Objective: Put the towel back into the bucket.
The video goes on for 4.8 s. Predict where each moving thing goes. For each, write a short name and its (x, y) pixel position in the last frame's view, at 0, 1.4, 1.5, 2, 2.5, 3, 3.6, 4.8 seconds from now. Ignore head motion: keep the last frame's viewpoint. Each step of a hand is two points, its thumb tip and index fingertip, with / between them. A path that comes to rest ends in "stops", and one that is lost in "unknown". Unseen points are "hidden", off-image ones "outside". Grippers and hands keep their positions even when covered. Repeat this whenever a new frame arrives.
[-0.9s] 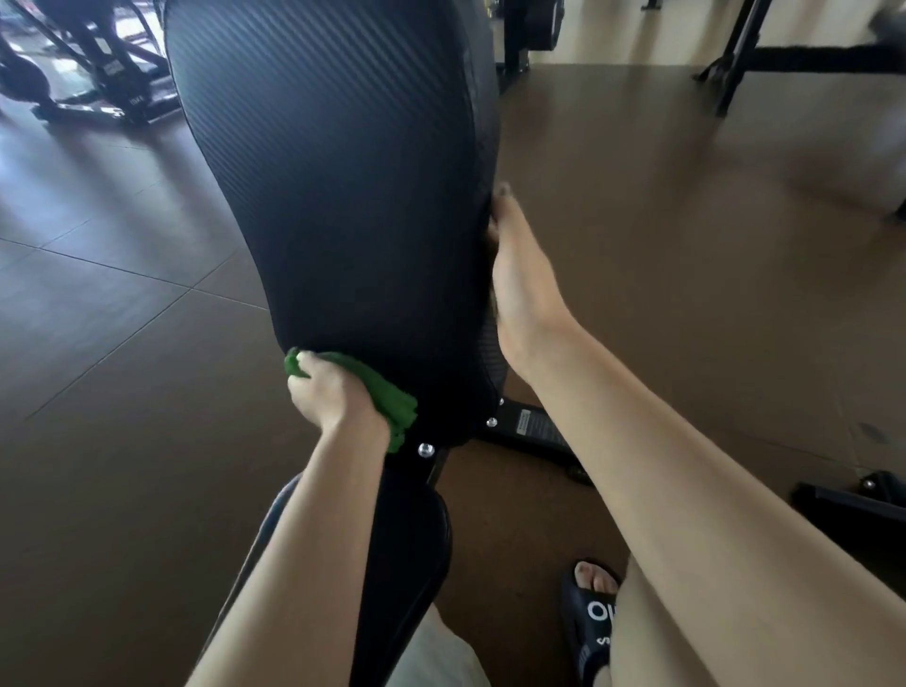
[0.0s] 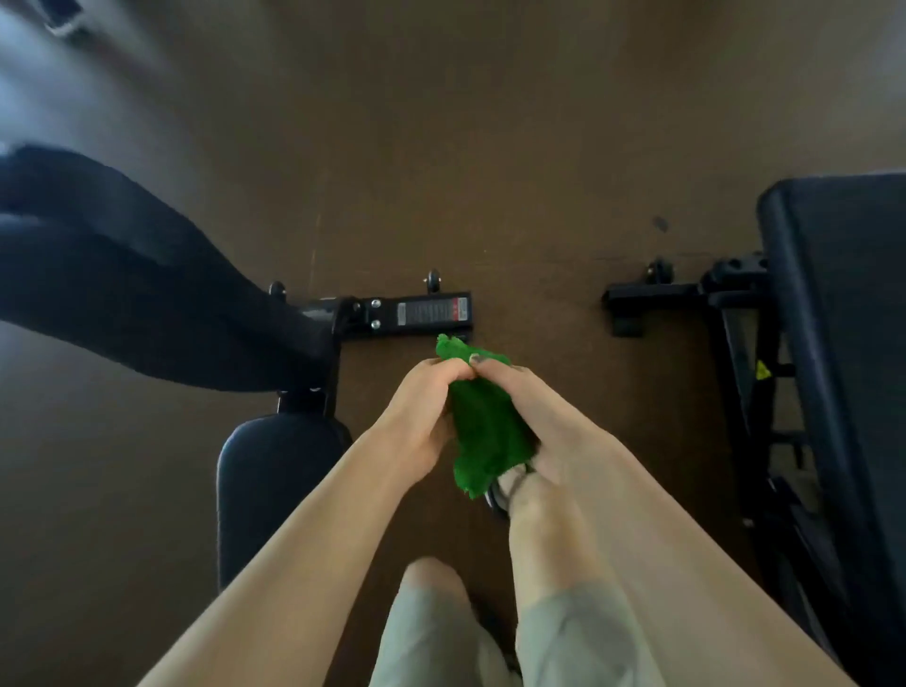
green towel: (484, 418) outside outside outside outside outside outside hidden
left hand: (471, 373)/(476, 364) outside outside outside outside outside outside unknown
right hand: (462, 357)/(471, 373) outside outside outside outside outside outside unknown

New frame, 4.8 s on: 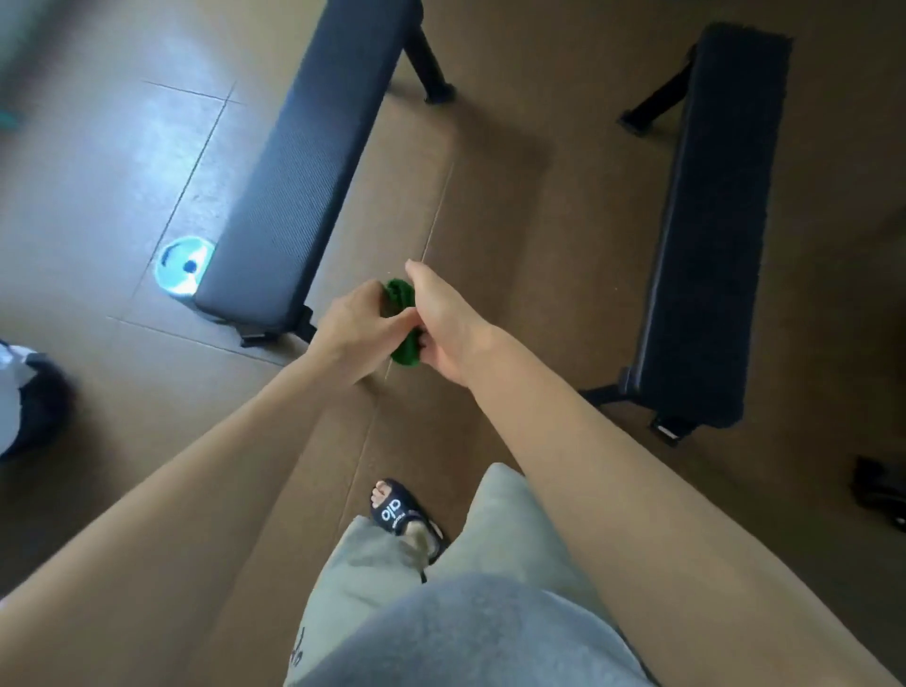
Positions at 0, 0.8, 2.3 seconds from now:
green towel: (403, 320) (157, 156) (115, 233)
left hand: (416, 304)/(396, 314) (99, 113)/(136, 129) (86, 223)/(91, 227)
right hand: (408, 270)/(381, 300) (187, 139)/(204, 172) (126, 230)/(154, 227)

